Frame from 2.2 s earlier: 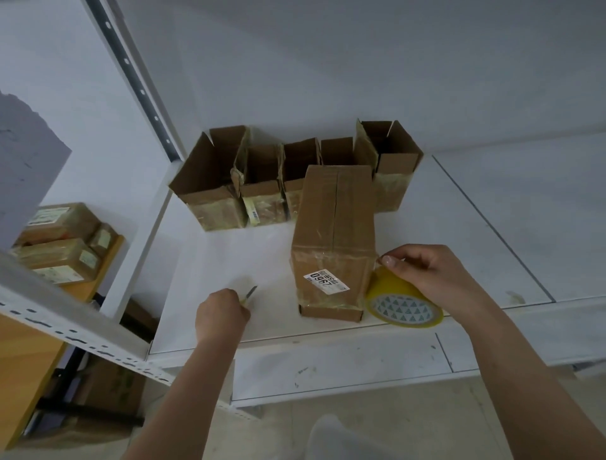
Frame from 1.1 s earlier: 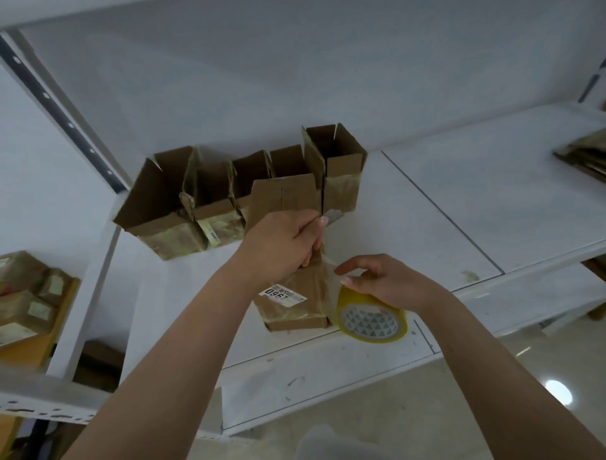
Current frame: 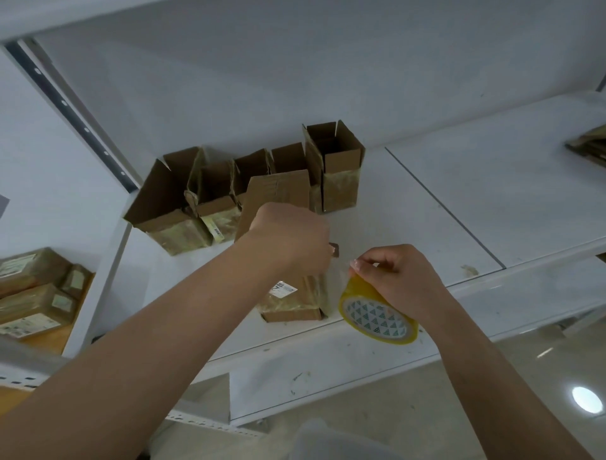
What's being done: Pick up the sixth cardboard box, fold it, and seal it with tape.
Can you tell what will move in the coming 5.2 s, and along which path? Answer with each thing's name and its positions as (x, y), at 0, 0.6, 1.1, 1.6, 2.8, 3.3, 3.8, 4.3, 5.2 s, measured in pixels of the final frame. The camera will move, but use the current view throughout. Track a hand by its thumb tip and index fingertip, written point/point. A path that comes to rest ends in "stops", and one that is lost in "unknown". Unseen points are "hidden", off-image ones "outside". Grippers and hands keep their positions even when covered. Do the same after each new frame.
narrow cardboard box with 2960 sticker: (282, 247) (282, 247) (282, 247) (282, 247) (282, 247) (282, 247) (282, 248) (287, 253) (292, 255)
yellow tape roll: (377, 311) (382, 342) (389, 288) (377, 248) (398, 262) (409, 265) stops
yellow utility knife: (331, 249) (305, 219) (308, 199) (338, 208) hidden hidden hidden hidden (210, 331)
left hand: (332, 233)/(305, 251) (323, 234)/(296, 238) (339, 214)/(309, 224) (367, 219)/(357, 235) (221, 306)/(217, 299) (252, 243)/(253, 232) (267, 267)/(257, 232) (233, 224)/(248, 194) (274, 230)/(264, 194)
right hand: (350, 257)/(348, 273) (359, 293)/(355, 305) (374, 238)/(367, 245) (380, 195)/(372, 188) (376, 261)/(379, 255) (299, 235)/(291, 223) (286, 265)/(291, 227) (305, 226)/(306, 200) (310, 240)/(311, 208)

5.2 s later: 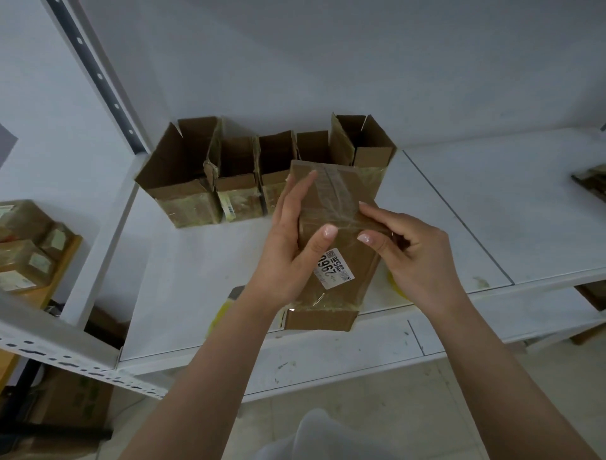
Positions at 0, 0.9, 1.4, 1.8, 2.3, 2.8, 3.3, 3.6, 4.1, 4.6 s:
narrow cardboard box with 2960 sticker: (331, 245) (331, 247) (334, 247) (329, 249) (323, 250) (326, 250) (322, 248) (356, 235) (415, 180) (456, 170)
left hand: (332, 216)/(313, 177) (304, 206)/(317, 200) (295, 208)/(315, 199) (309, 220)/(318, 202) (326, 254)/(322, 228) (331, 269)/(323, 238) (378, 253)/(340, 200) (369, 217)/(334, 179) (357, 156)/(364, 134) (365, 187)/(384, 185)
right hand: (363, 232)/(362, 200) (380, 210)/(366, 194) (382, 208)/(367, 192) (378, 217)/(360, 201) (358, 245)/(347, 221) (361, 252)/(348, 228) (398, 253)/(378, 243) (411, 257)/(396, 251) (445, 255)/(429, 247) (529, 231)/(500, 221)

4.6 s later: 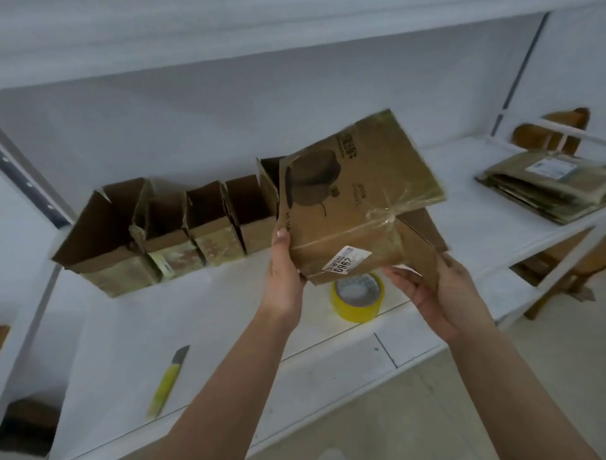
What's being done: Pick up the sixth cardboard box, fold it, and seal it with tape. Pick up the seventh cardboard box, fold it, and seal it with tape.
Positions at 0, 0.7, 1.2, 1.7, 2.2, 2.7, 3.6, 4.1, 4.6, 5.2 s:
narrow cardboard box with 2960 sticker: (355, 199) (422, 192) (367, 184) (327, 183) (317, 181) (316, 187) stops
cardboard box with blue print and shipping label: (549, 173) (549, 173) (549, 173) (549, 173) (549, 173) (549, 173) (549, 173) (549, 173) outside outside
left hand: (278, 229)/(299, 222) (344, 234)/(347, 223) (314, 208)/(307, 192) (293, 205)/(291, 198) (297, 213)/(291, 215) (351, 233)/(348, 216) (534, 204)/(529, 188) (562, 198)/(554, 176) (538, 211)/(533, 197) (535, 212)/(534, 199)
right hand: (414, 245)/(399, 237) (465, 226)/(449, 232) (397, 187)/(392, 196) (348, 180)/(347, 185) (348, 163)/(345, 179) (378, 230)/(382, 200) (573, 207)/(579, 189) outside (593, 176)/outside (592, 174)/outside

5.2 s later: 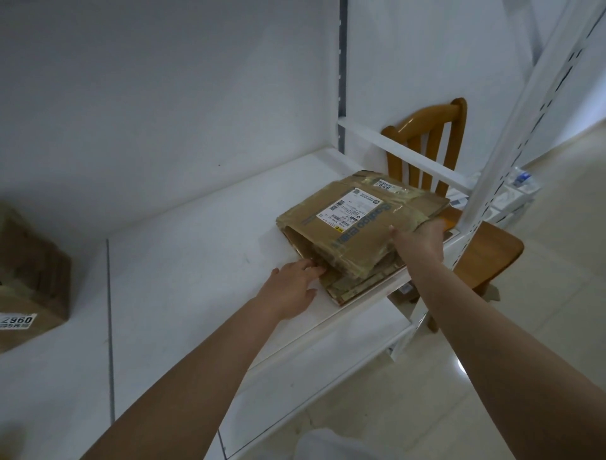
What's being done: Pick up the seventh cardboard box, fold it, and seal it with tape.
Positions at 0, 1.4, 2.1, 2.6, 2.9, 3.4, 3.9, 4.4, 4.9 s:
cardboard box with blue print and shipping label: (360, 216) (374, 153) (288, 233) (200, 258) (56, 296) outside outside outside outside
left hand: (315, 286)/(323, 262) (327, 228)/(326, 231) (199, 247)/(202, 245) (15, 277)/(44, 281) outside outside outside outside outside
right hand: (386, 226)/(419, 223) (423, 181)/(401, 158) (367, 203)/(379, 189) (244, 219)/(240, 229) outside outside outside outside outside

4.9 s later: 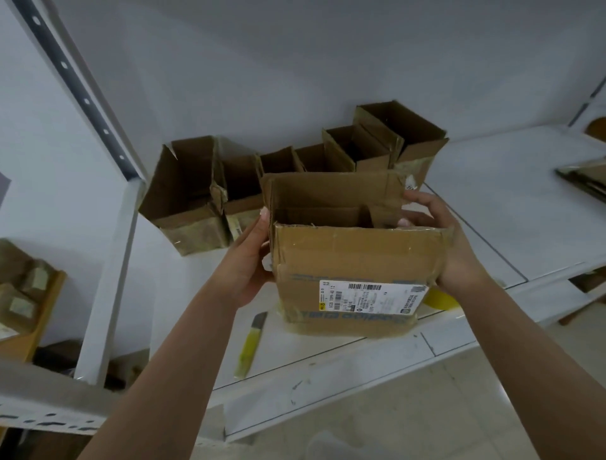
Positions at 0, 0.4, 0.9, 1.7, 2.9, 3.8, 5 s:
cardboard box with blue print and shipping label: (352, 258) (354, 263) (353, 264) (357, 283) (365, 288) (362, 283) (357, 282)
yellow tape roll: (440, 297) (440, 297) (440, 297) (440, 297) (389, 233) (388, 229) (337, 225)
left hand: (270, 213)/(291, 221) (271, 212)/(294, 217) (301, 242)/(284, 203) (292, 234)/(286, 211) (299, 240)/(322, 214) (262, 212)/(292, 210) (261, 258)/(294, 261)
right hand: (399, 224)/(402, 197) (385, 270)/(397, 206) (383, 264)/(398, 195) (444, 211)/(394, 219) (371, 182)/(358, 210) (356, 184)/(345, 198) (323, 172)/(335, 210)

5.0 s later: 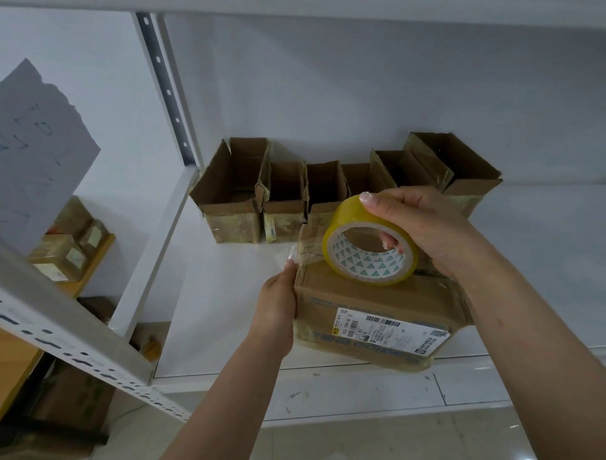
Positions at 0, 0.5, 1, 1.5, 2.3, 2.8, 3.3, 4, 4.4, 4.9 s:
cardboard box with blue print and shipping label: (377, 304) (377, 304) (377, 303) (383, 308) (387, 304) (390, 302) (385, 302) (373, 302) (362, 287) (362, 287)
yellow tape roll: (369, 243) (370, 243) (372, 241) (378, 240) (467, 258) (566, 305) (518, 322) (486, 341) (466, 328) (462, 331)
yellow utility knife: (265, 341) (265, 341) (265, 341) (265, 341) (265, 341) (265, 341) (265, 341) (265, 341) (265, 341) (277, 335)
left hand: (289, 259)/(319, 269) (295, 250)/(315, 257) (323, 237)/(312, 202) (362, 276)/(353, 231) (427, 329)/(400, 230) (429, 321)/(403, 232) (426, 318)/(404, 234) (458, 332)/(444, 256) (253, 252)/(247, 234) (273, 323)/(256, 331)
right hand: (366, 190)/(369, 229) (368, 190)/(373, 231) (379, 188)/(377, 229) (396, 198)/(375, 214) (513, 227)/(461, 252) (530, 247)/(536, 279) (502, 272)/(494, 297) (452, 285)/(478, 317) (447, 271)/(454, 302) (445, 276)/(455, 310)

